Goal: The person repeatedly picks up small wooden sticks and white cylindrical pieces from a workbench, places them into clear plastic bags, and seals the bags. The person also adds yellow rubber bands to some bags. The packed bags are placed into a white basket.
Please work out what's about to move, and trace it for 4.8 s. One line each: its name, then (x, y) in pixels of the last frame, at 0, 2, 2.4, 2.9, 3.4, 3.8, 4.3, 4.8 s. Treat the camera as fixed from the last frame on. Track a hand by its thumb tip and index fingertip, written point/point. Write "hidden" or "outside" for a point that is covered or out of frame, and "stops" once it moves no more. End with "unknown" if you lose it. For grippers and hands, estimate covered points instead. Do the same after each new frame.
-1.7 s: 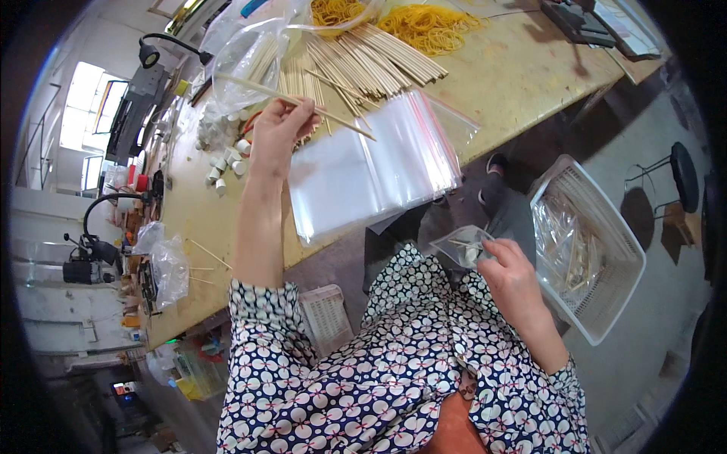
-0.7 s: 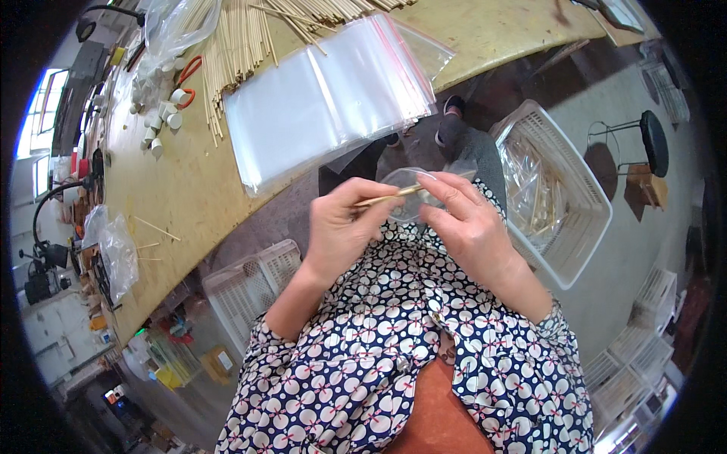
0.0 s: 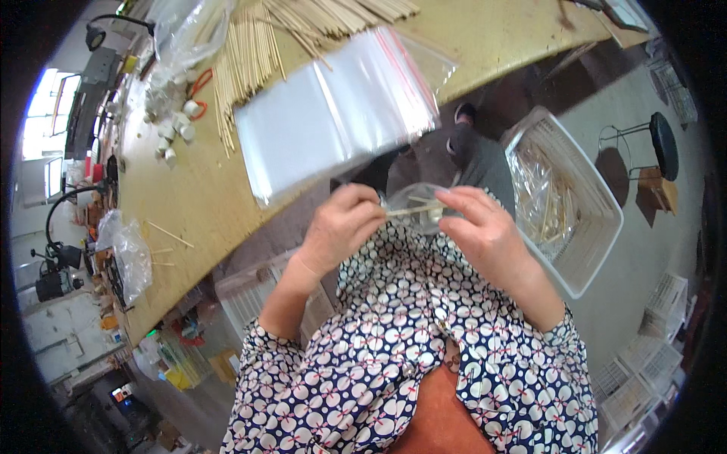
clear zip bag: (417, 207) (426, 203) (426, 205) (440, 209) (448, 207) (444, 211) stops
pair of thin wooden skewers: (411, 210) (424, 197) (423, 205) (436, 207) (442, 208) (438, 213) stops
thick wooden sticks: hidden (420, 202) (422, 209) (432, 212) (438, 213) (434, 217) stops
yellow rubber band: hidden hidden hidden hidden outside outside outside (401, 2)
left hand: (381, 223)/(381, 214) (391, 212)/(389, 208) (384, 209)/(386, 197) outside outside outside outside outside
right hand: (454, 232)/(451, 224) (455, 233)/(453, 221) (461, 236)/(461, 226) (467, 237)/(466, 230) (476, 236)/(472, 225) (471, 237)/(467, 228) stops

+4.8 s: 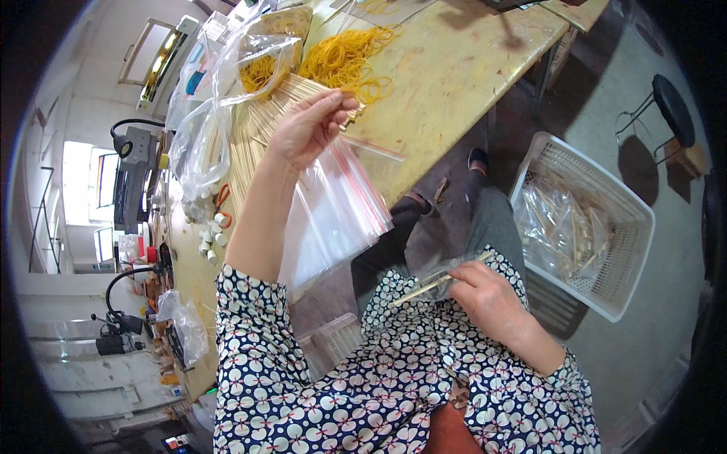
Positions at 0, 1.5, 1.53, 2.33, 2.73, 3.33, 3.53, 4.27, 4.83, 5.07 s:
clear zip bag: (435, 280) (430, 262) (431, 259) (438, 258) (432, 265) (408, 292) (419, 286) (417, 283) (412, 285) (411, 284)
pair of thin wooden skewers: (432, 283) (432, 261) (433, 259) (434, 255) (436, 261) (402, 291) (435, 277) (410, 284) stops
thick wooden sticks: (428, 288) (430, 264) (431, 261) (432, 259) (436, 263) (400, 292) (435, 279) (408, 287) (413, 287) (416, 286)
yellow rubber band: (353, 102) (421, 244) (421, 244) hidden hidden hidden hidden hidden hidden hidden
yellow rubber band: hidden hidden hidden (332, 85) (432, 260) hidden hidden hidden (410, 281) (411, 283)
left hand: (331, 94)/(345, 93) (415, 220)/(423, 225) (417, 215)/(424, 220) (320, 79)/(323, 76) (412, 271)/(413, 264) (392, 301)/(390, 290) (398, 296)/(399, 288) (418, 297)/(416, 271) (388, 300)/(389, 290) (384, 298)/(386, 291)
right hand: (461, 298)/(457, 292) (456, 286)/(456, 279) (457, 284)/(458, 277) (467, 280)/(467, 276) (452, 286)/(452, 280) (417, 320)/(419, 310) (417, 321)/(416, 311) (439, 301)/(436, 293) (432, 298)/(431, 292) (434, 295)/(432, 290)

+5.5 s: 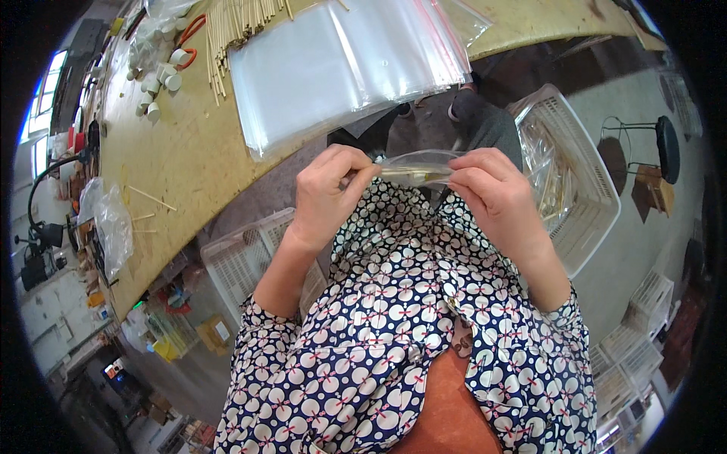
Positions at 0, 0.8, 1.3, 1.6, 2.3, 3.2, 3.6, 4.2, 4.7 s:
clear zip bag: (416, 169) (389, 193) (387, 190) (391, 183) (396, 179) (408, 173) (416, 170) (440, 165) (459, 164)
pair of thin wooden skewers: (415, 173) (387, 186) (389, 183) (423, 170) (394, 171) hidden hidden hidden hidden
thick wooden sticks: (415, 175) (384, 189) (385, 186) (422, 172) (394, 173) hidden hidden hidden hidden
left hand: (367, 166)/(368, 164) (358, 198)/(358, 186) (353, 193)/(351, 187) (354, 198)/(355, 190) (377, 202)/(372, 154) (354, 181)/(361, 181) (376, 171)/(382, 155) (437, 162)/(439, 155) (445, 163)/(446, 159)
right hand: (458, 185)/(462, 176) (421, 224)/(416, 207) (411, 220)/(406, 204) (412, 220)/(411, 204) (440, 203)/(441, 193) (463, 166)/(462, 154) (456, 161)/(450, 158) (461, 156)/(459, 151) (475, 158)/(475, 153)

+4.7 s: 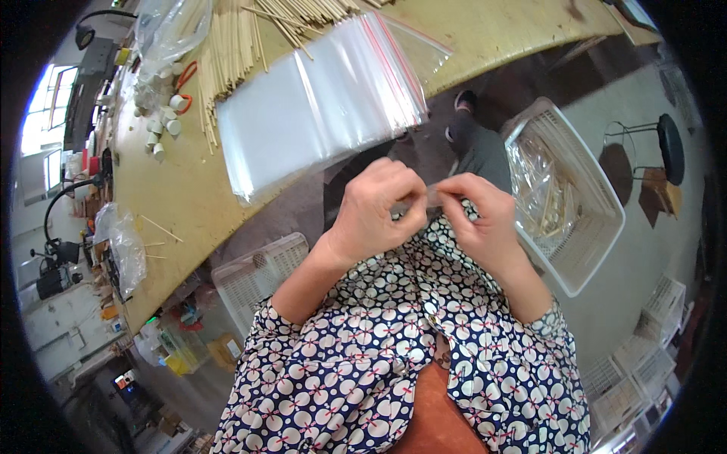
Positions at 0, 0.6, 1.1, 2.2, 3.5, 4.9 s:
clear zip bag: (432, 197) (557, 192) (533, 179) hidden hidden hidden
clear zip bag: hidden (320, 96) (311, 101) (384, 206) (427, 190) (345, 204)
white cylindrical piece: hidden hidden (176, 106) (176, 106) (176, 106) (192, 127)
left hand: (415, 199)/(415, 195) (372, 113)/(349, 101) (332, 76)/(320, 79) (405, 219)/(406, 207) (406, 224)/(402, 216) (200, 127)/(199, 120)
right hand: (445, 192)/(443, 187) (615, 202)/(610, 195) (557, 170)/(553, 155) (422, 212)/(426, 224) (438, 187)/(437, 200) (394, 217)/(391, 210)

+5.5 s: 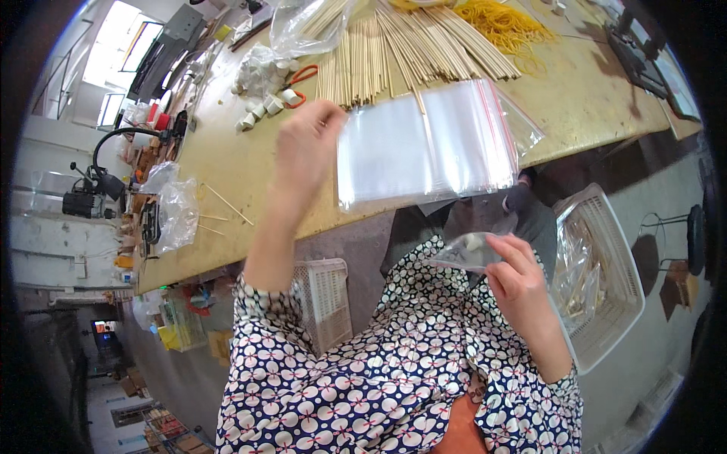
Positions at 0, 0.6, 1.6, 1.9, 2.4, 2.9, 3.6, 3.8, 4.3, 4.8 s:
clear zip bag: (466, 252) (469, 251) (482, 251) (486, 253) (484, 253) (486, 250) (479, 252) (473, 257) (467, 262) (460, 260)
white cylindrical piece: (474, 242) (465, 248) (505, 249) (508, 249) (507, 250) (501, 253) (496, 250) (491, 249) hidden hidden
pair of thin wooden skewers: hidden hidden hidden (379, 44) (373, 55) (394, 111) (467, 250) (461, 253) (469, 257) (457, 257)
left hand: (346, 118)/(339, 117) (302, 106)/(300, 114) (389, 64)/(380, 72) (393, 43)/(376, 60) (375, 41)/(381, 58) (402, 105)/(408, 108) (423, 251)/(428, 219) (425, 266)/(428, 241) (438, 267)/(443, 252) (417, 263)/(416, 258)
right hand: (489, 274)/(495, 271) (489, 275)/(492, 271) (503, 275)/(502, 269) (505, 280)/(504, 272) (503, 281)/(504, 274) (507, 277)/(506, 269) (502, 277)/(502, 269) (496, 284)/(499, 275) (478, 291)/(481, 280) (484, 287)/(487, 277)

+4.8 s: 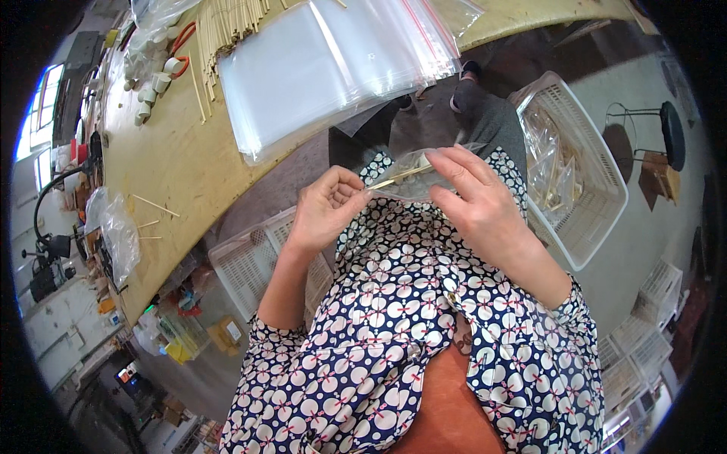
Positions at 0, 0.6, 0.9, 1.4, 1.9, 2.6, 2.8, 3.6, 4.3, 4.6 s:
clear zip bag: (409, 177) (402, 176) (413, 173) (431, 160) (450, 155) (458, 148) (453, 145) (443, 154) (465, 149) (475, 151)
white cylindrical piece: hidden hidden hidden (444, 153) (465, 145) (472, 144) (471, 142) (444, 143) (475, 143) hidden
pair of thin wooden skewers: (403, 175) (398, 177) (413, 168) (420, 160) (450, 151) (454, 145) (449, 145) (444, 146) (465, 145) (483, 141)
thick wooden sticks: hidden hidden hidden hidden hidden outside outside (436, 152) (461, 147) (469, 143)
left hand: (360, 192)/(358, 186) (360, 193)/(360, 190) (377, 197)/(367, 168) (370, 167)/(372, 156) outside outside outside (415, 163)/(417, 156) outside outside
right hand: (446, 204)/(446, 191) (430, 208)/(430, 191) (446, 202)/(447, 187) (467, 190)/(468, 182) (479, 186)/(481, 176) (485, 180)/(488, 171) (489, 176)/(491, 167) (473, 187)/(474, 175) (489, 186)/(491, 174) (495, 188)/(499, 176)

